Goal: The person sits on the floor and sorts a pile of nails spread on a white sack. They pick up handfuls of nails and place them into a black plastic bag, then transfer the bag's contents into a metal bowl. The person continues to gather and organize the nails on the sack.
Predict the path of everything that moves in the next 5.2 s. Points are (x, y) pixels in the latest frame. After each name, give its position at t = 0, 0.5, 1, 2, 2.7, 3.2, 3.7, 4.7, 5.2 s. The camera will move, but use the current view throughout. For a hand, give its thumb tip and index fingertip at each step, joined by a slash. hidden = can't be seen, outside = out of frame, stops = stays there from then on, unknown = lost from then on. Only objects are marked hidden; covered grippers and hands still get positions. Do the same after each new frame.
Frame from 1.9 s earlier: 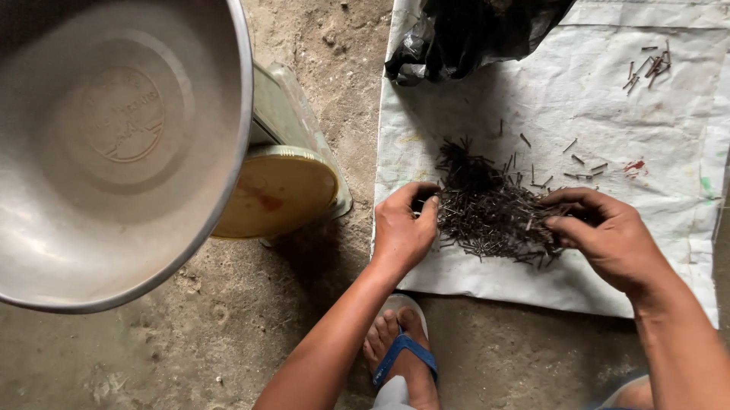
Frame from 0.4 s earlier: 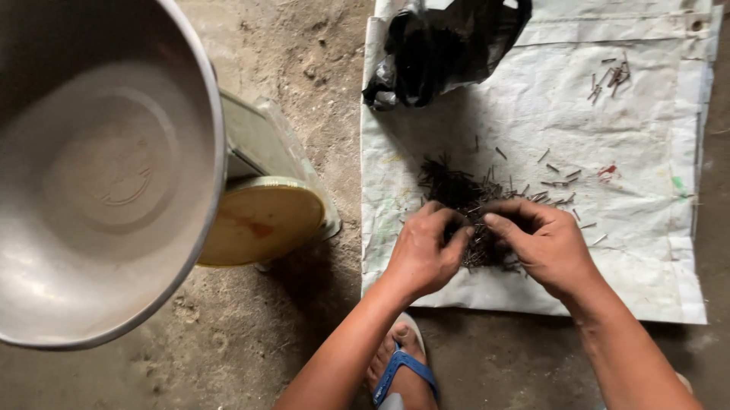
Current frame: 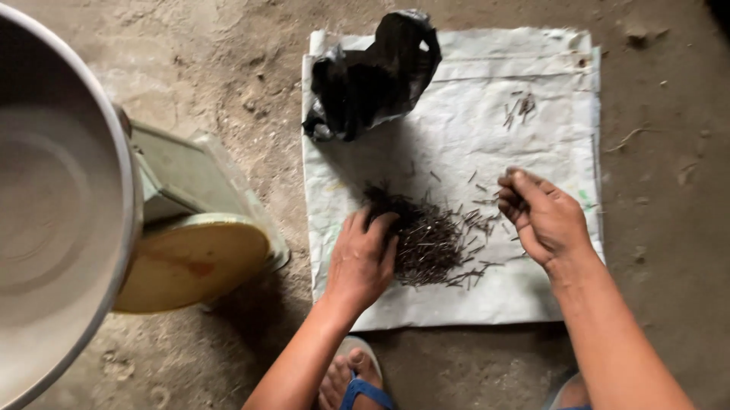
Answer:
black plastic bag: (371, 77) (371, 77) (371, 77) (371, 77) (371, 77) (371, 77) (371, 77) (374, 97) (393, 98)
handful of nails: hidden hidden hidden hidden hidden (460, 257) (439, 97) hidden hidden
left hand: (396, 239)/(394, 215) (408, 244)/(412, 229) (394, 221)/(393, 196) (401, 273)/(407, 233) (399, 248)/(395, 220) (392, 239)/(391, 222) (385, 225)/(382, 214) (364, 93)/(366, 96) (335, 93)/(348, 95)
right hand: (513, 179)/(510, 175) (449, 231)/(445, 221) (492, 237)/(502, 207) (426, 280)/(427, 232) (454, 261)/(456, 230) (477, 225)/(451, 233) (442, 62)/(421, 69) (414, 118)/(374, 93) (397, 128)/(403, 72)

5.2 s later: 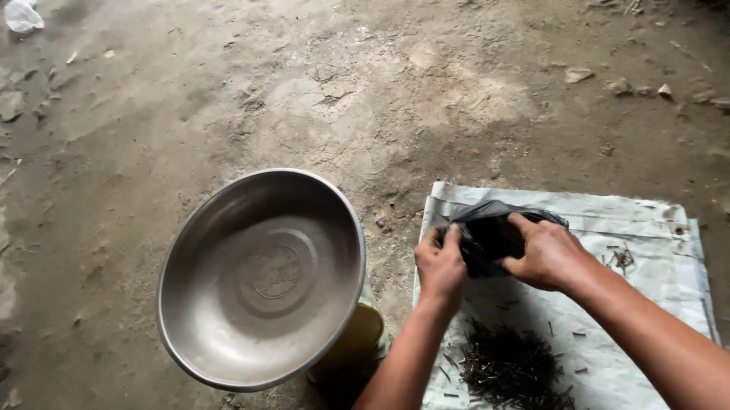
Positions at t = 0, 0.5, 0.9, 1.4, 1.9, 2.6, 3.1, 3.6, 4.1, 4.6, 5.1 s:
black plastic bag: (496, 237) (519, 257) (533, 265) stops
pile of dark nails: (510, 364) (510, 364) (510, 364) (528, 370) (539, 377) (547, 405) (542, 400) (547, 400) (586, 396) stops
handful of nails: hidden hidden hidden hidden hidden outside outside outside (535, 398) (550, 404) (561, 389)
left hand: (456, 230)/(464, 232) (489, 272)/(493, 236) (505, 283)/(506, 234) (444, 378)/(452, 340) (496, 390)/(496, 373) (533, 374)/(551, 378) (512, 384)/(518, 374) (510, 382)/(517, 375) (514, 374)/(528, 369) (532, 382)/(529, 374) (548, 375)/(535, 357)
right hand: (500, 261)/(506, 220) (531, 293)/(531, 226) (621, 325)/(601, 301) (528, 393)/(517, 364) (528, 389)/(495, 375) (544, 395)/(530, 379) (486, 323)/(461, 316) (488, 327)/(486, 321) (575, 384)/(566, 383) (610, 373)/(601, 369) (602, 337)/(586, 348)

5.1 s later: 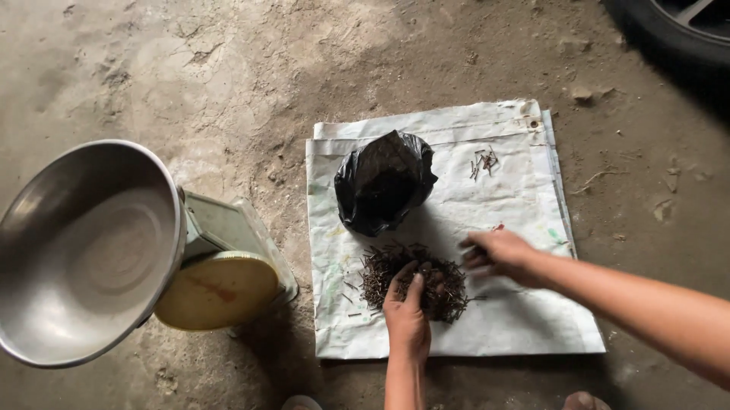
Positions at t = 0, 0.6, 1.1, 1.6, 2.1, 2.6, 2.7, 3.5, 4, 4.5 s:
pile of dark nails: (408, 280) (408, 280) (408, 280) (408, 280) (408, 280) (409, 279) (409, 278) (383, 285) (393, 285) (393, 285)
handful of nails: (433, 285) (442, 273) (446, 269) (400, 192) hidden hidden hidden hidden hidden hidden
handful of nails: hidden hidden hidden hidden hidden hidden hidden (430, 287) (413, 286) (436, 279)
left hand: (420, 276)/(414, 264) (439, 260)/(440, 246) (401, 264)/(406, 259) (382, 270)/(384, 264) (374, 280)/(371, 269) (397, 294)/(383, 274) (395, 291)/(382, 273) (405, 269)/(418, 267) (393, 271)/(409, 256) (410, 260)/(437, 247)
right hand: (467, 233)/(459, 246) (437, 249)/(430, 260) (439, 242)/(430, 258) (398, 178)/(393, 180) (382, 177)/(368, 151) (451, 307)/(437, 263) (444, 306)/(436, 262) (435, 292)/(422, 272) (446, 261)/(435, 259) (431, 247)/(424, 259)

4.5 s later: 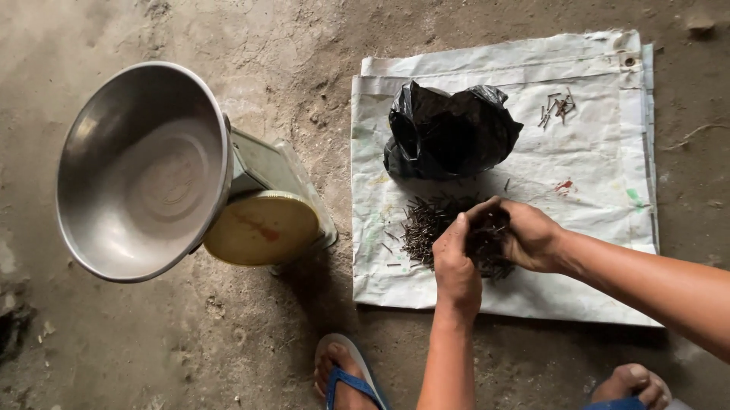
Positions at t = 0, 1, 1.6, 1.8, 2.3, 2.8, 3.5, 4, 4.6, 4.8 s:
pile of dark nails: (445, 232) (445, 232) (450, 236) (449, 245) (459, 241) (468, 238) stops
handful of nails: (487, 236) (459, 136) hidden hidden hidden hidden hidden hidden hidden hidden
handful of nails: hidden hidden hidden hidden hidden (452, 248) (470, 232) (481, 233) (504, 195) (483, 141)
left hand: (464, 212)/(496, 200) (430, 240)/(421, 221) (451, 253)/(447, 237) (426, 245)/(421, 233) (432, 236)/(432, 229) (432, 227)/(448, 217) (441, 215)/(465, 199) (435, 211)/(486, 200) (389, 226)/(413, 210) (389, 226)/(409, 213)
right hand: (483, 202)/(474, 215) (468, 91)/(451, 105) (475, 250)/(442, 219) (467, 266)/(409, 223) (482, 251)/(464, 231) (480, 218)/(473, 217) (471, 209)/(461, 222) (472, 207)/(460, 219) (492, 157)/(475, 180) (470, 106)/(458, 127)

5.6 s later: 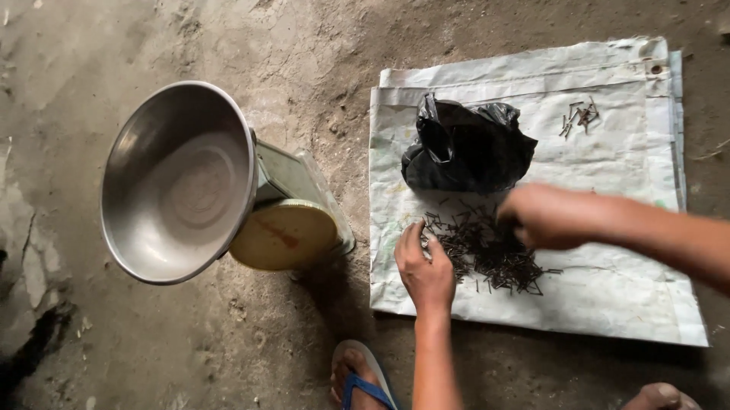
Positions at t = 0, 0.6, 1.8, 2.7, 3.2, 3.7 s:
left hand: (431, 240)/(423, 223) (444, 244)/(432, 221) (442, 259)/(431, 235) (477, 268)/(465, 239) (470, 269)/(466, 252) (453, 269)/(455, 254)
right hand: (511, 230)/(505, 228) (504, 230)/(508, 234) (488, 255)/(455, 242) (512, 263)/(498, 228) (502, 269)/(493, 227) (493, 268)/(485, 224)

